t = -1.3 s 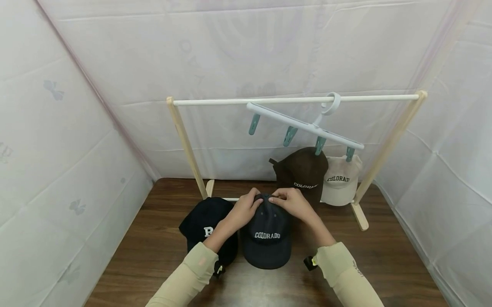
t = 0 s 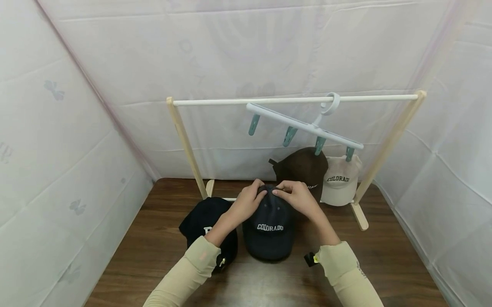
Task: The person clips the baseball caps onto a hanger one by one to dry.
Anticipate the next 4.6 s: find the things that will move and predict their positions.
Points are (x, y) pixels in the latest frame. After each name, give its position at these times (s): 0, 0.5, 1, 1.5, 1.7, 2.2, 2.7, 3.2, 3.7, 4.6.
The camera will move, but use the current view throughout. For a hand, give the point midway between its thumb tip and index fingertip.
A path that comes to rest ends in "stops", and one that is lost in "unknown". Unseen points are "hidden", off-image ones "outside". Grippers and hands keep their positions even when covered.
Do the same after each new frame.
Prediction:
dark gray COLORADO baseball cap: (269, 224) (272, 222) (273, 219) (270, 215) (266, 210) (267, 208) (269, 204) (270, 201) (270, 197) (270, 193)
left hand: (260, 191) (262, 189) (262, 190) (260, 186) (258, 181) (259, 179) (260, 174) (262, 168) (264, 165) (266, 159)
right hand: (267, 193) (270, 191) (270, 187) (269, 184) (270, 184) (272, 181) (273, 175) (275, 170) (276, 168) (276, 162)

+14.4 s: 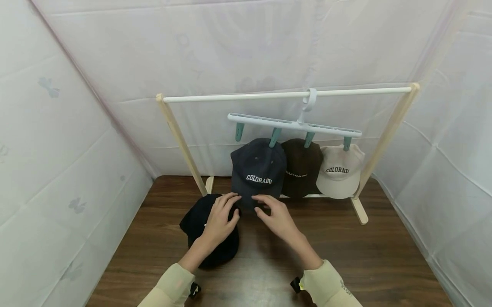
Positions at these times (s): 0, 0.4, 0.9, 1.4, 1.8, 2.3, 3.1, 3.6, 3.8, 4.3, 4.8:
left hand: (233, 203) (228, 207) (218, 205) (202, 201) (198, 200) (195, 199) (195, 202) stops
right hand: (247, 203) (235, 211) (228, 209) (221, 205) (216, 200) (211, 196) (207, 194) (207, 198) (207, 199) stops

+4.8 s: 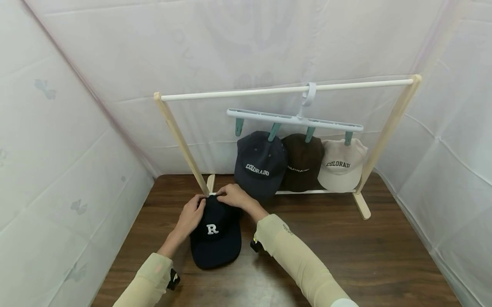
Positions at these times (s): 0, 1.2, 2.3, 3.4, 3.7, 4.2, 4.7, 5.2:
right hand: (210, 197) (209, 201) (215, 206) (213, 208) (213, 208) (211, 203) (207, 200) (206, 197)

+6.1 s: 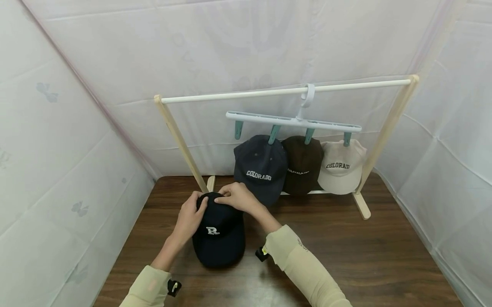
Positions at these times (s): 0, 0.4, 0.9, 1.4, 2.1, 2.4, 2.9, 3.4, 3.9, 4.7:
black baseball cap with white R: (218, 230) (220, 229) (221, 225) (226, 219) (230, 213) (232, 211) (234, 208) (236, 207) (237, 204) (235, 198)
left hand: (201, 198) (201, 197) (203, 192) (208, 186) (212, 180) (214, 178) (217, 175) (219, 174) (222, 171) (222, 164)
right hand: (209, 200) (209, 199) (211, 194) (215, 188) (220, 183) (222, 180) (225, 177) (227, 176) (230, 172) (230, 167)

